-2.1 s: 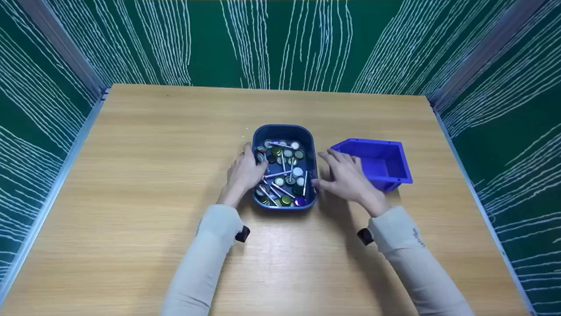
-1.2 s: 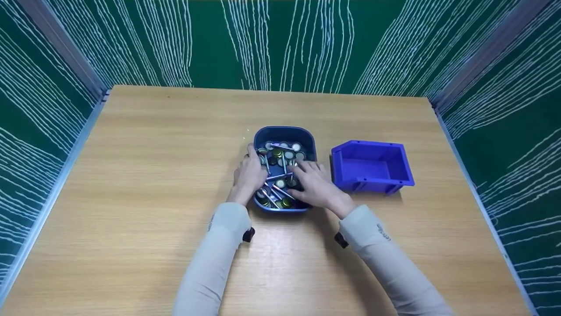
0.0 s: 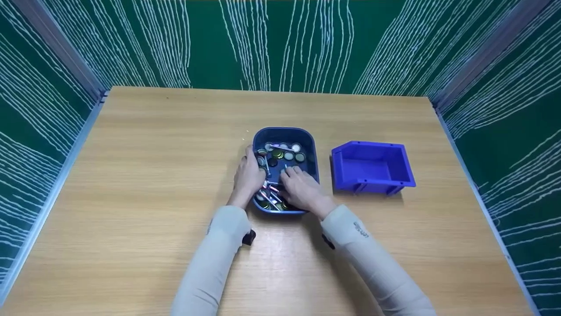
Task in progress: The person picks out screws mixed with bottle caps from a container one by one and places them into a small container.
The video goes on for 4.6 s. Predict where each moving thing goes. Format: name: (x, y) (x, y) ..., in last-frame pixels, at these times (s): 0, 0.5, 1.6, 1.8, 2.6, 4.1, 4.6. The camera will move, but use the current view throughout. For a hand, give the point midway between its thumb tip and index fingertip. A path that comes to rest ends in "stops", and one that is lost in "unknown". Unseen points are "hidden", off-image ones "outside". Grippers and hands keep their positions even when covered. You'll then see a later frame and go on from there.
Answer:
silver screw: hidden (288, 171) (283, 181) (286, 178) (310, 164) (371, 180) (371, 180)
right hand: (293, 185) (293, 187) (297, 180) (297, 177) (315, 164) (369, 158) (368, 156)

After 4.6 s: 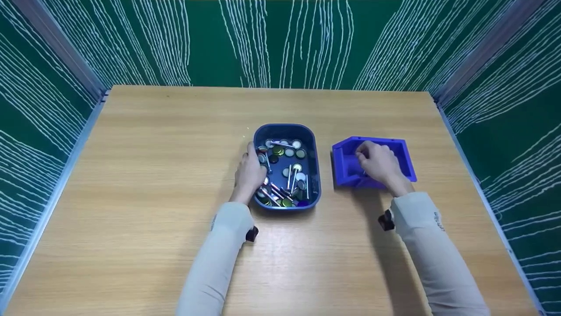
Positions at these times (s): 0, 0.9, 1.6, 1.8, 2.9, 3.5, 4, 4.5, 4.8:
silver screw: (289, 176) (289, 176) hidden hidden hidden hidden (285, 170) (284, 161) (292, 157)
right hand: (369, 152) (323, 157) (300, 170) (300, 173) (300, 184) (296, 177) (304, 174) (300, 163) (306, 158)

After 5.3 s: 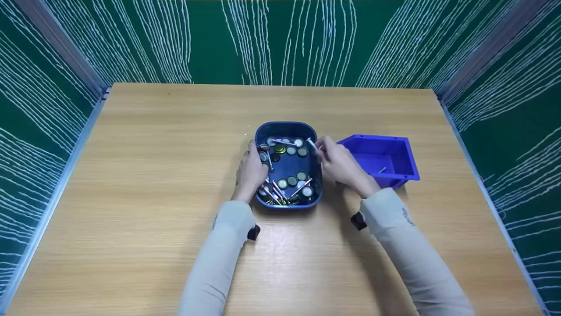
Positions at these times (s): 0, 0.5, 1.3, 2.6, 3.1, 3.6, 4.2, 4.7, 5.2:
silver screw: (313, 145) (338, 143) (359, 147) hidden (370, 163) stops
right hand: (327, 148) (352, 145) (374, 149) (337, 146) (313, 164) (308, 181) (313, 189) (314, 186) (310, 180)

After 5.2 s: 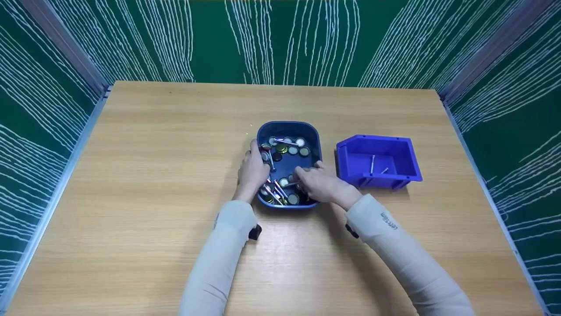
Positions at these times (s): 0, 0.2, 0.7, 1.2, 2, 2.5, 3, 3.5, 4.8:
silver screw: (294, 183) (291, 185) (290, 181) (290, 165) (321, 148) (341, 141) (357, 148) (350, 170) (350, 170)
right hand: (311, 181) (311, 182) (312, 179) (309, 168) (336, 153) (356, 146) (372, 153) (380, 155) (319, 156)

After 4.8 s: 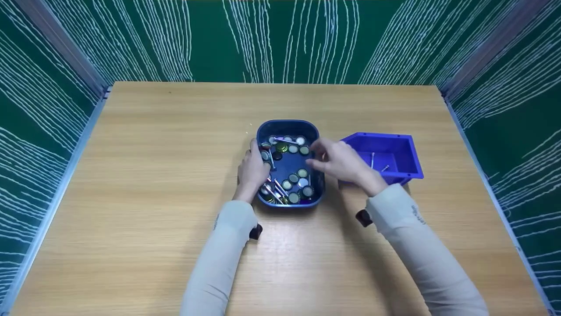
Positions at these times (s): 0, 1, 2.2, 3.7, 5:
silver screw: (281, 188) (280, 186) (281, 173) (311, 146) (360, 139)
right hand: (319, 154) (295, 186) (296, 178) (321, 152) (371, 144)

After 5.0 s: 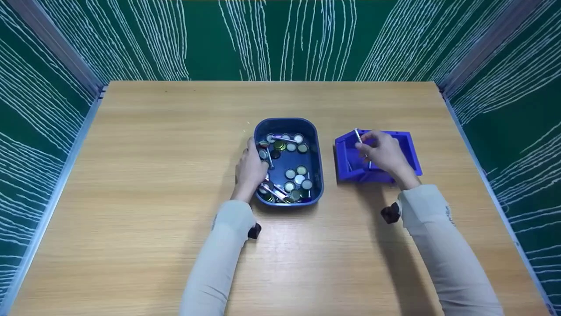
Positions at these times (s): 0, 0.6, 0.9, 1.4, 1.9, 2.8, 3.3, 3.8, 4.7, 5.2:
silver screw: (359, 137) (366, 151) (362, 160) stops
silver screw: hidden hidden hidden hidden (279, 189) hidden hidden (276, 182) (279, 165) (280, 165)
right hand: (370, 142) (376, 147) (375, 145) (359, 139) (323, 156) (286, 180) (287, 185) (291, 185) (291, 166) (294, 168)

